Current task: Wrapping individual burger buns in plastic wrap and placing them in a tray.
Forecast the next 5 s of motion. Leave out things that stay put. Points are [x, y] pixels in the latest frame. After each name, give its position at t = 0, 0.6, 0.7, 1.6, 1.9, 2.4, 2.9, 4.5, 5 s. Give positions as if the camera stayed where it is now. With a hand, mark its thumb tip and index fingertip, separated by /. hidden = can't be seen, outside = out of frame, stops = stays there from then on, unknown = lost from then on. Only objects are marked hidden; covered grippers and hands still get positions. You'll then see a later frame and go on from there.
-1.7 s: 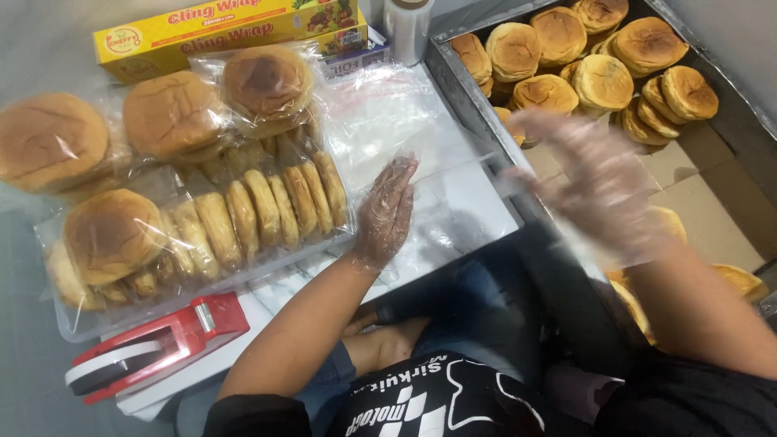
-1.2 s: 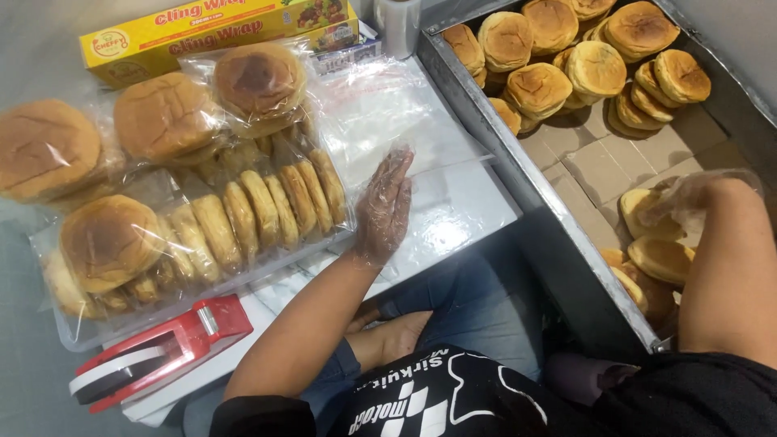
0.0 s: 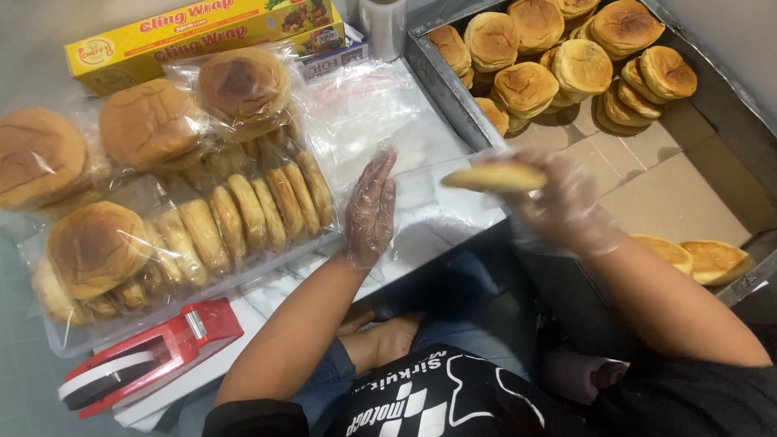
golden burger bun: [494, 178] [425, 173] [422, 171] [416, 192] [413, 183] [399, 169] [407, 169] [395, 186] [386, 187]
golden burger bun: [716, 261] [716, 261] [716, 261] [716, 261] [716, 261] [716, 261] [716, 261] [716, 261] [693, 246]
clear plastic bag: [431, 194] [423, 204] [422, 207] [426, 204] [429, 188] [420, 167] [425, 172] [422, 189] [412, 188]
left hand: [389, 182]/[395, 153] [401, 200]/[411, 169] [406, 201]/[415, 170] [382, 178]/[359, 143] [397, 179]/[383, 159] [386, 173]/[372, 154] [390, 182]/[375, 162] [361, 175]/[390, 172] [349, 168]/[383, 161]
right hand: [502, 184]/[512, 153] [414, 201]/[395, 187] [412, 195]/[395, 181] [428, 214]/[412, 198] [436, 207]/[413, 198] [439, 171]/[433, 146] [430, 173]/[427, 153] [643, 240]/[656, 221] unknown

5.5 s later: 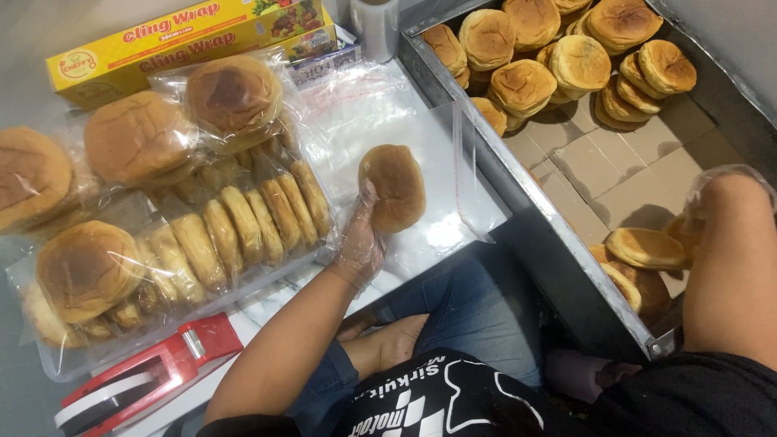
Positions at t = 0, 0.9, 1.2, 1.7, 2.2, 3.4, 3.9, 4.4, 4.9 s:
golden burger bun: [392, 187] [395, 180] [396, 179] [389, 175] [424, 188] [433, 200] [436, 213] [418, 214] [438, 187]
golden burger bun: [685, 231] [552, 129] [537, 159] [555, 168] stops
clear plastic bag: [419, 182] [424, 173] [424, 172] [415, 172] [432, 170] [436, 188] [436, 207] [421, 211] [437, 182]
left hand: [367, 174]/[383, 168] [386, 182]/[387, 171] [389, 179]/[384, 171] [387, 176]/[387, 167] [407, 197]/[393, 174] [396, 190]/[395, 192] [396, 197]/[381, 197] [394, 210]/[378, 195] [423, 207]/[356, 157]
right hand: [734, 214]/[751, 196] [566, 140]/[560, 126] [534, 167]/[546, 171] [493, 182]/[485, 133] [477, 157]/[477, 153] [475, 162]/[473, 144] [480, 194]/[465, 167] [434, 239]/[423, 212] [439, 203]/[438, 167]

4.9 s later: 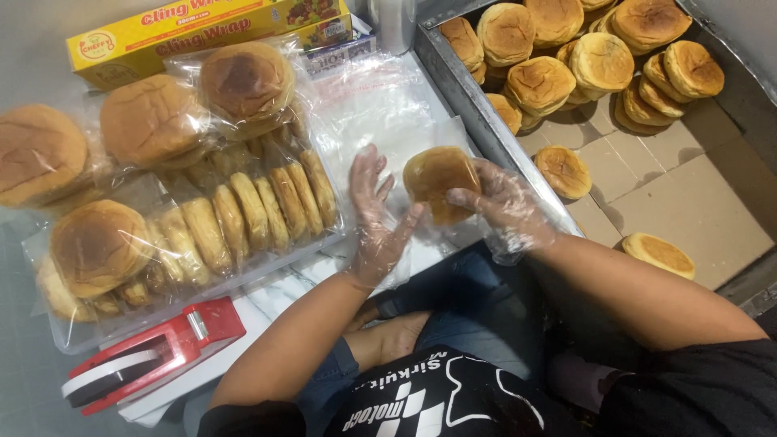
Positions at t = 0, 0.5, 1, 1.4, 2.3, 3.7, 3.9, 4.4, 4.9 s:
golden burger bun: [442, 185] [429, 208] [439, 219] [418, 265] [219, 229] [212, 201] stops
clear plastic bag: [442, 180] [431, 206] [440, 220] [423, 264] [222, 229] [216, 201] stops
left hand: [425, 204]/[360, 151] [451, 204]/[435, 186] [447, 215]/[435, 209] [426, 280]/[415, 232] [200, 245]/[238, 235] [251, 245]/[194, 209] [252, 239]/[171, 205] [432, 207]/[446, 184] [417, 163]/[392, 145]
right hand: [442, 201]/[443, 165] [435, 211]/[437, 203] [466, 180]/[458, 161] [485, 148]/[478, 155] [474, 145]/[468, 157] [471, 155]/[465, 159] stops

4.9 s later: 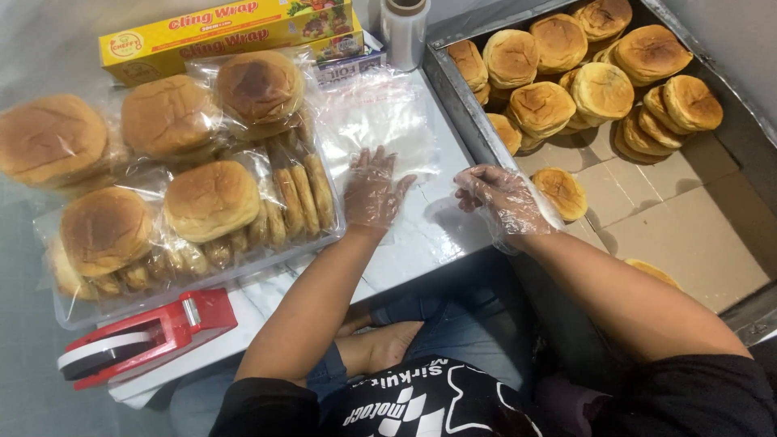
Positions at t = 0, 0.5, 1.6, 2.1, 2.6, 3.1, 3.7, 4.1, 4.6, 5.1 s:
left hand: [415, 179]/[392, 159] [399, 174]/[391, 158] [395, 174]/[388, 148] [412, 163]/[389, 151] [382, 163]/[382, 139] [390, 163]/[375, 150] [391, 160]/[382, 158] [394, 157]/[394, 143] [417, 168]/[411, 171] [420, 181]/[410, 172]

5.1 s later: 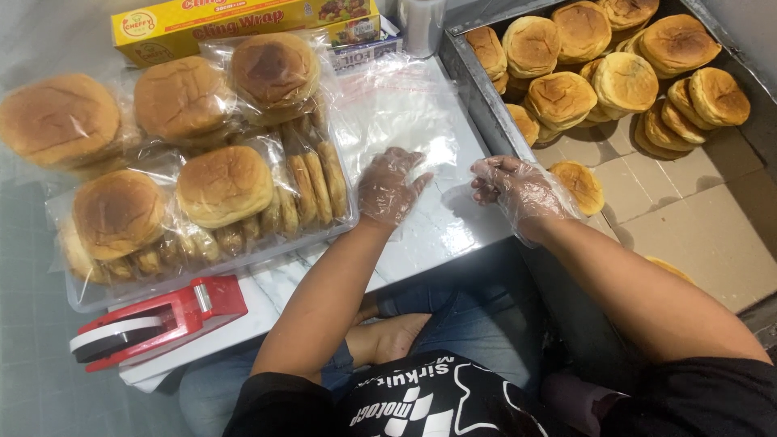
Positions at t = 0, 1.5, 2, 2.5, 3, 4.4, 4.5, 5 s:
clear plastic bag: [401, 118] [405, 119] [404, 120] [411, 122] [481, 108] [439, 127] [439, 127] [455, 200]
left hand: [431, 172]/[420, 162] [419, 148]/[405, 162] [417, 156]/[408, 158] [425, 179]/[427, 146] [382, 159]/[404, 146] [388, 148]/[389, 141] [390, 148]/[388, 137] [449, 188]/[395, 134]
right hand: [477, 165]/[474, 167] [459, 176]/[453, 164] [443, 171]/[446, 160] [449, 163]/[446, 160] [511, 107]/[502, 93] [463, 153]/[464, 134] [462, 155]/[466, 135] [458, 169]/[455, 161]

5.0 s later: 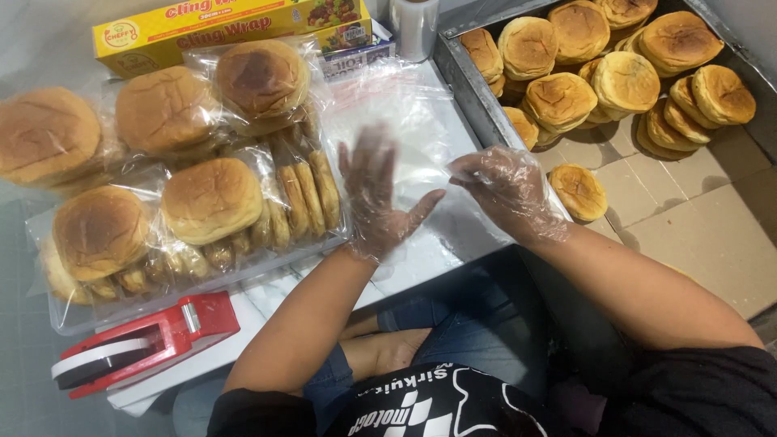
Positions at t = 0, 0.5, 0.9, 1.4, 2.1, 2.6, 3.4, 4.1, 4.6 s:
clear plastic bag: [455, 206] [445, 212] [452, 208] [439, 207] [464, 139] [454, 210] [441, 210] [457, 160] [480, 130]
left hand: [448, 194]/[390, 139] [430, 179]/[425, 173] [430, 182]/[440, 174] [422, 163]/[418, 167] [433, 181]/[442, 168] [439, 190]/[438, 169] [428, 172]/[423, 171] [418, 177]/[416, 179] [397, 166]/[374, 130]
right hand: [457, 173]/[454, 165] [452, 176]/[445, 153] [456, 170]/[446, 135] [450, 184]/[447, 142] [465, 156]/[487, 100] [445, 183]/[448, 142] [443, 187]/[440, 152] [465, 157]/[463, 123] [504, 121]/[517, 97]

